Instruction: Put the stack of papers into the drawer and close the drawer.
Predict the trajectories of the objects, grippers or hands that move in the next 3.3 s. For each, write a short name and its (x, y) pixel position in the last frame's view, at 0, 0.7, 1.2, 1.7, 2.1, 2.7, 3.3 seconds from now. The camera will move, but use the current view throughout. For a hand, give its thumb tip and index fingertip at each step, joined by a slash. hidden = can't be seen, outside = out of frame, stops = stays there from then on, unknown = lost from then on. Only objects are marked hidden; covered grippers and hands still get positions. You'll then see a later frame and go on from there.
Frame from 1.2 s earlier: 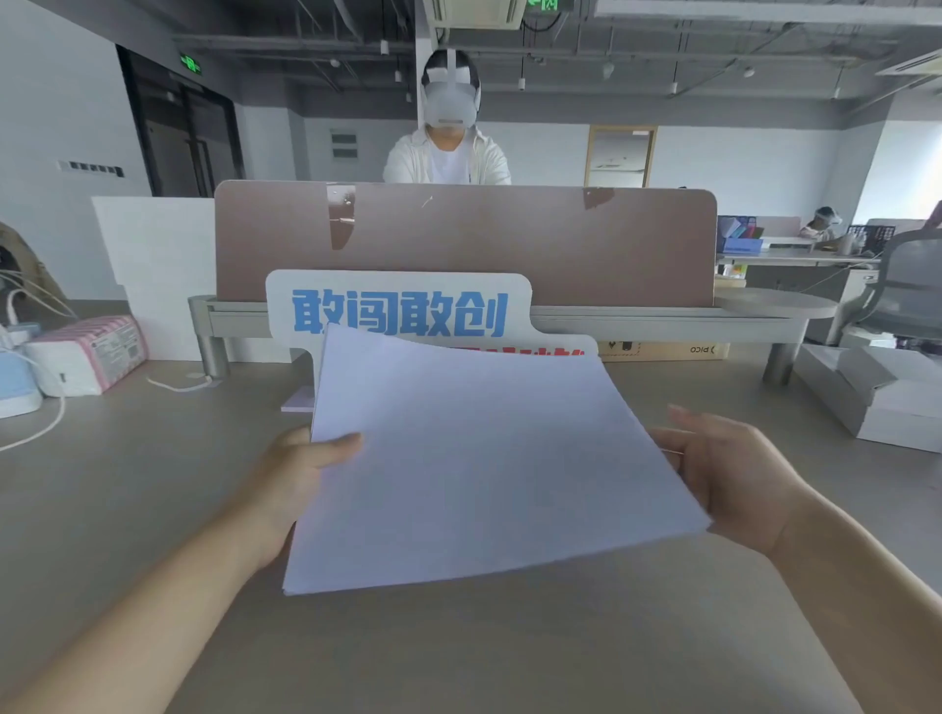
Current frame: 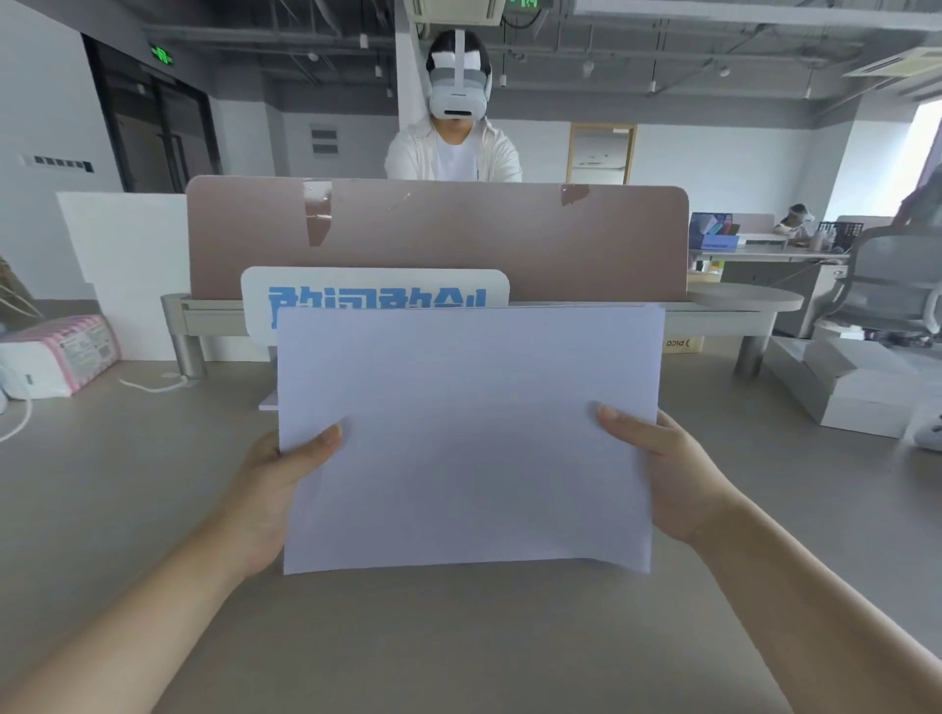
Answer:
stack of white papers: (468, 437) outside hidden outside outside outside outside
left hand: (341, 458)/(367, 425) (793, 441)/(777, 441) outside outside outside outside outside
right hand: (589, 419)/(565, 405) outside unknown

